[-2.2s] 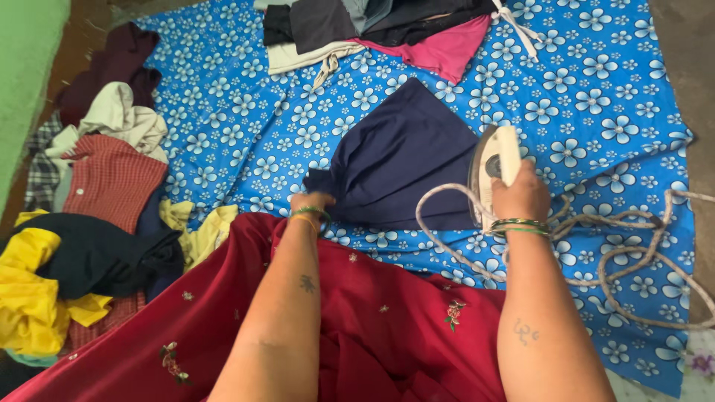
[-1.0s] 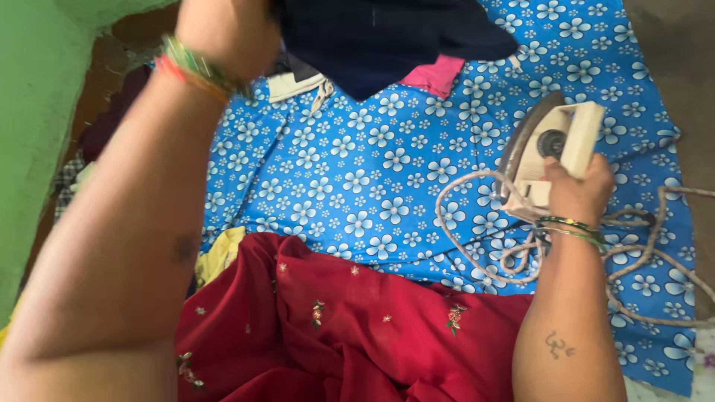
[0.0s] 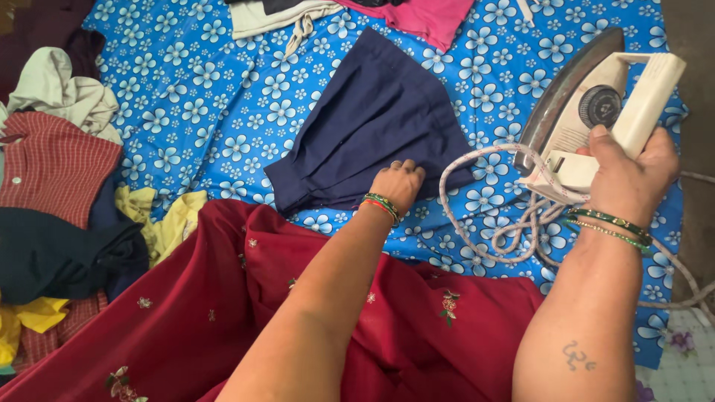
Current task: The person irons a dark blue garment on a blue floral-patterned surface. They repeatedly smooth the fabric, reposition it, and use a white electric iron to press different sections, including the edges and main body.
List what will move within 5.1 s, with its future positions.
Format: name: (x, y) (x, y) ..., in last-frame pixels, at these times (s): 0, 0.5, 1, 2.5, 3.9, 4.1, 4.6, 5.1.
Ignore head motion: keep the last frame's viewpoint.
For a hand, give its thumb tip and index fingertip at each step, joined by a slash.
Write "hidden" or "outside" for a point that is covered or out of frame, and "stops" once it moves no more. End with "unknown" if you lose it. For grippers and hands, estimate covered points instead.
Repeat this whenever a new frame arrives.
navy blue pleated skirt: (369, 128) (368, 133) (373, 134) (347, 139) (339, 145) stops
white corded electric iron: (598, 117) (537, 119) (522, 129) (450, 141) (399, 171) (394, 193) (374, 207) (377, 218)
left hand: (409, 184)/(417, 175) (371, 213)/(377, 207) (302, 188)/(259, 181) (339, 193)/(324, 165) (330, 207)/(292, 176) (324, 203)/(300, 174) (335, 218)/(336, 207) (274, 212)/(274, 191)
right hand: (595, 132)/(615, 119) (537, 135)/(554, 123) (521, 142)/(537, 127) (453, 158)/(467, 141) (410, 183)/(421, 162) (408, 205)/(413, 178) (388, 214)/(388, 188) (396, 227)/(380, 197)

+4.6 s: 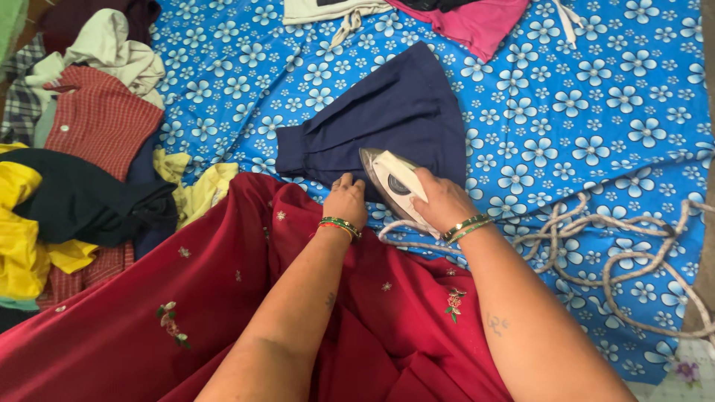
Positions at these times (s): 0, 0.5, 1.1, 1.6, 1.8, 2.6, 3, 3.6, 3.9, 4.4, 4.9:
white corded electric iron: (401, 190) (403, 201) (384, 194) (366, 194) (369, 194) (493, 186) (435, 172) (430, 164) (433, 121) (422, 74) (450, 147)
left hand: (357, 198)/(360, 188) (300, 184)/(302, 164) (298, 188)/(304, 157) (303, 190)/(305, 159) (304, 192)/(312, 166) (311, 195)/(322, 182) (314, 198)/(321, 183) (371, 179)/(360, 152) (396, 197)/(389, 164) stops
right hand: (413, 199)/(417, 173) (421, 211)/(409, 181) (397, 199)/(391, 170) (376, 201)/(372, 171) (379, 199)/(377, 170) (507, 190)/(518, 166) (442, 174)/(458, 159) (438, 168)/(451, 151) (442, 123)/(456, 100) (428, 69)/(448, 53) (455, 145)/(479, 128)

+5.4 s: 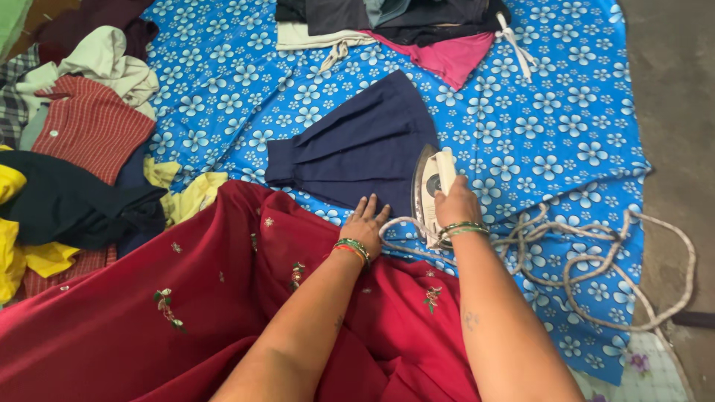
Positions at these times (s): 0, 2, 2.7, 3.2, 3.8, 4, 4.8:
navy blue pleated skirt: (362, 151) (444, 135) (418, 164) stops
white corded electric iron: (436, 194) (649, 176) (363, 169) (422, 164) (379, 178) (399, 173) (371, 167)
left hand: (383, 234)/(388, 204) (379, 114)/(377, 108) (315, 200)/(303, 192) (315, 197)/(304, 193) (338, 197)/(327, 179) (336, 198)/(325, 181) (333, 201)/(325, 183)
right hand: (438, 191)/(461, 180) (675, 192)/(674, 193) (375, 184)/(382, 151) (424, 171)/(443, 143) (391, 188)/(394, 152) (408, 181)/(417, 147) (387, 183)/(384, 151)

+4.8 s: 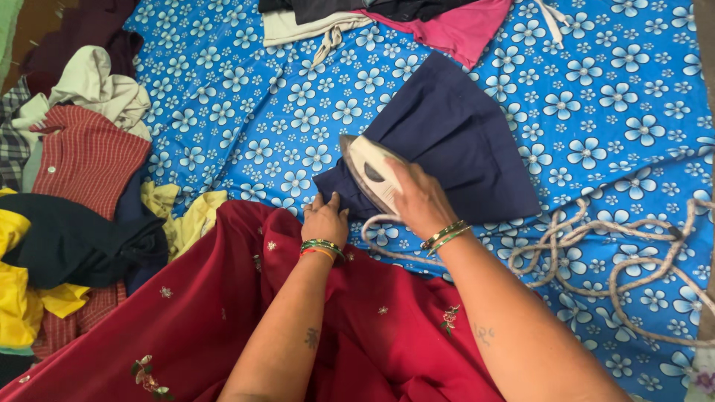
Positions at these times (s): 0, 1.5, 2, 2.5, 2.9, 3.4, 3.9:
white corded electric iron: (377, 176) (445, 145) (429, 155) (428, 168) (425, 149) (418, 152) (418, 115)
left hand: (346, 212)/(336, 193) (438, 156)/(418, 120) (424, 167)/(401, 134) (423, 181)/(397, 151) (422, 160)/(398, 130) (425, 171)/(398, 136) (425, 128)/(401, 96)
right hand: (398, 190)/(389, 157) (513, 210)/(519, 186) (512, 214)/(513, 188) (516, 214)/(516, 189) (499, 218)/(516, 186) (494, 209)/(510, 175) (493, 209)/(513, 176)

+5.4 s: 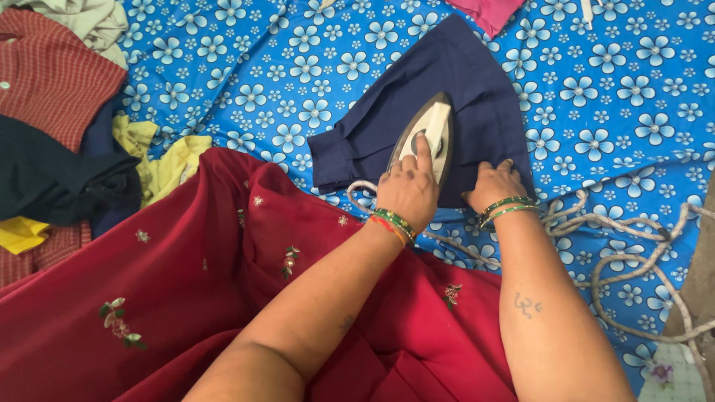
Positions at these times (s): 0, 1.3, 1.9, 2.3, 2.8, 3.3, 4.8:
white corded electric iron: (425, 145) (420, 91) (440, 115) (442, 107) (440, 129) (427, 110) (435, 105)
left hand: (431, 179)/(415, 132) (428, 109)/(410, 70) (450, 142)/(435, 101) (451, 134)/(436, 91) (448, 159)/(435, 114) (435, 131)/(420, 92) (449, 127)/(430, 86)

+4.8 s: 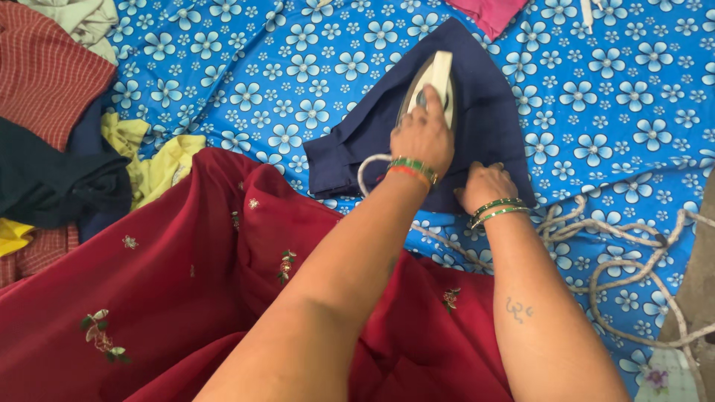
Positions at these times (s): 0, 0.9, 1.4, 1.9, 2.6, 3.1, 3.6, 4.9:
navy blue pleated skirt: (428, 126) (428, 126) (428, 126) (428, 126) (428, 126) (428, 126) (437, 141) outside
white corded electric iron: (429, 103) (446, 104) (439, 144) (443, 141) (395, 150) (457, 139) (612, 130) (667, 169)
left hand: (443, 126)/(424, 83) (455, 127)/(443, 84) (423, 146)/(423, 137) (341, 187)/(336, 149) (345, 183)/(337, 146) (343, 184)/(332, 148) (329, 162)/(289, 161) outside
right hand: (457, 194)/(477, 172) (463, 187)/(475, 173) (468, 143)/(467, 149) (449, 163)/(476, 121) (422, 174)/(434, 133) (464, 158)/(488, 122) (604, 151)/(642, 135) (660, 180)/(700, 177)

